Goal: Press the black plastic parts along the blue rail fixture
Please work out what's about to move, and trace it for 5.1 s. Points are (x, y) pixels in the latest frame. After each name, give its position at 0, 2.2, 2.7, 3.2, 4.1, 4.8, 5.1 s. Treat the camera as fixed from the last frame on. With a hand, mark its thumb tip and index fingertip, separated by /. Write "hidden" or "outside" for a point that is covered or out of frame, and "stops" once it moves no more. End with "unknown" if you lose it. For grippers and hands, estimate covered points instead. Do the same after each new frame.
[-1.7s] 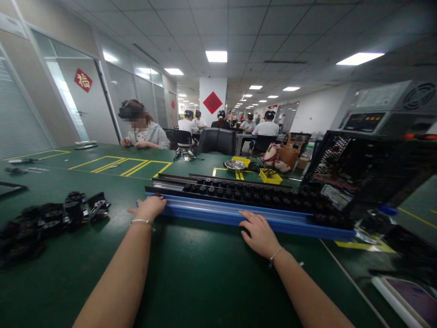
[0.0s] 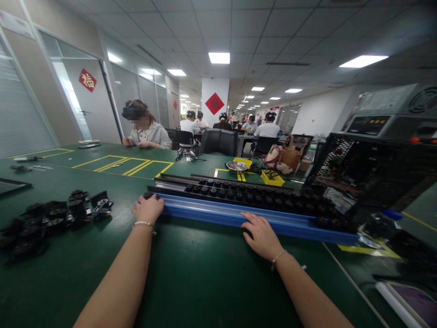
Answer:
small black plastic part: (149, 196) hidden hidden hidden (113, 204) stops
small black plastic part: (322, 222) (322, 222) (322, 222) (322, 222) (314, 223) (309, 222) (308, 222)
right hand: (246, 233)/(241, 230) (247, 233)/(242, 231) (248, 233)/(242, 231) (247, 232)/(241, 230) (308, 222)/(312, 215) (306, 221)/(305, 214) (306, 221)/(304, 214)

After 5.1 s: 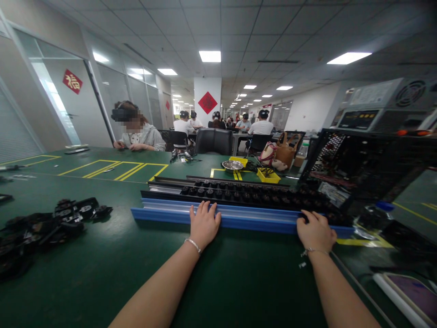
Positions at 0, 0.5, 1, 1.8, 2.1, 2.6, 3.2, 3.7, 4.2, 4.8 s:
small black plastic part: (306, 219) (302, 218) (299, 218) (294, 217) (294, 217) (290, 217) (287, 216) (286, 216) (279, 215) (273, 215)
right hand: (304, 218)/(301, 211) (301, 217)/(298, 212) (299, 218)/(296, 212) (295, 218)/(291, 212) (295, 218)/(290, 212) (291, 218)/(287, 212) (286, 217)/(282, 210) (282, 215)/(280, 209) (276, 215)/(274, 209) (270, 216)/(269, 209)

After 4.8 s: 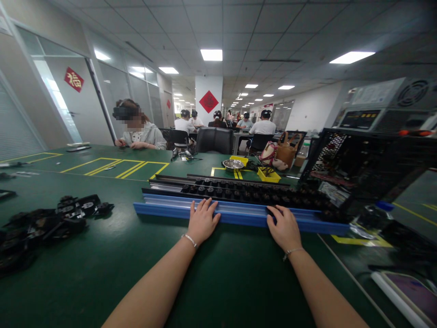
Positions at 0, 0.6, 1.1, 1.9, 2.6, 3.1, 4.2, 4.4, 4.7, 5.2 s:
small black plastic part: (272, 213) (269, 212) (266, 211) (260, 211) (255, 210) (252, 210) (246, 208) stops
right hand: (270, 215)/(269, 208) (267, 215)/(266, 208) (263, 216)/(262, 208) (257, 218)/(256, 210) (253, 219)/(251, 211) (251, 220)/(249, 212) (242, 224)/(242, 211) (241, 225)/(241, 211) (241, 225)/(240, 210) (243, 222)/(245, 207)

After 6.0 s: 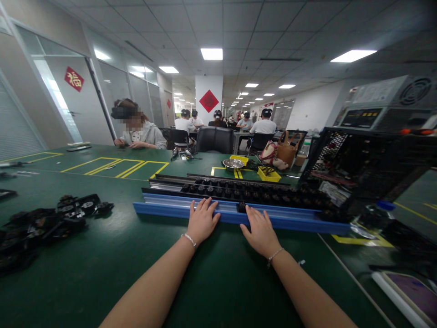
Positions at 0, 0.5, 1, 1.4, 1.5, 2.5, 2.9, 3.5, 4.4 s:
small black plastic part: (241, 207) (236, 207) (232, 206) (231, 205) (230, 205) (228, 204) (224, 204) (219, 204) (214, 204)
left hand: (219, 213)/(218, 203) (219, 214)/(218, 203) (219, 214)/(218, 202) (231, 225)/(233, 204) (232, 227)/(235, 205) (230, 224)/(234, 207) (227, 225)/(231, 207) (222, 226)/(224, 206) (220, 229)/(220, 205)
right hand: (243, 224)/(245, 207) (241, 226)/(239, 209) (239, 228)/(235, 212) (242, 230)/(233, 211) (243, 230)/(233, 211) (252, 222)/(248, 209) (252, 222)/(248, 210) (253, 222)/(249, 210) (252, 218)/(248, 211)

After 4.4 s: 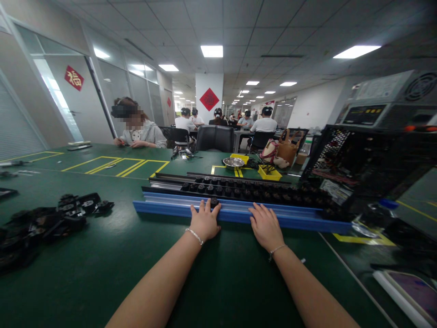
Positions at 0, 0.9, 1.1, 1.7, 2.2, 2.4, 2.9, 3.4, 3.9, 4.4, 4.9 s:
small black plastic part: (214, 202) (214, 200) (214, 200) (209, 200) (206, 199) (205, 199) (205, 198) (202, 198) (199, 198) (196, 197) (193, 197)
left hand: (221, 228)/(220, 204) (224, 219)/(220, 202) (223, 215)/(221, 202) (219, 210)/(216, 202) (216, 208)/(212, 202) (216, 208)/(211, 200) (214, 207)/(212, 200) (210, 204)/(209, 200) (207, 203)/(206, 199) (204, 202)/(204, 199) (201, 200)/(200, 200)

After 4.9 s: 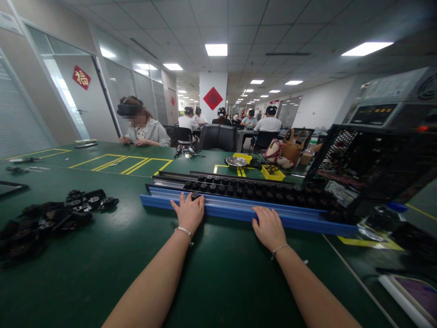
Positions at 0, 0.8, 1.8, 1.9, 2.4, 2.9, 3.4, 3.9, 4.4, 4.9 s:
small black plastic part: (196, 195) (194, 195) (190, 195) (190, 195) (190, 195) (189, 194) (184, 195) (181, 195) (176, 194) (174, 194)
left hand: (203, 199)/(203, 198) (201, 199)/(201, 197) (196, 198)/(196, 197) (196, 199)/(196, 197) (196, 198)/(196, 197) (196, 198)/(196, 196) (192, 198)/(191, 194) (189, 198)/(188, 194) (184, 197)/(183, 193) (182, 197)/(181, 193)

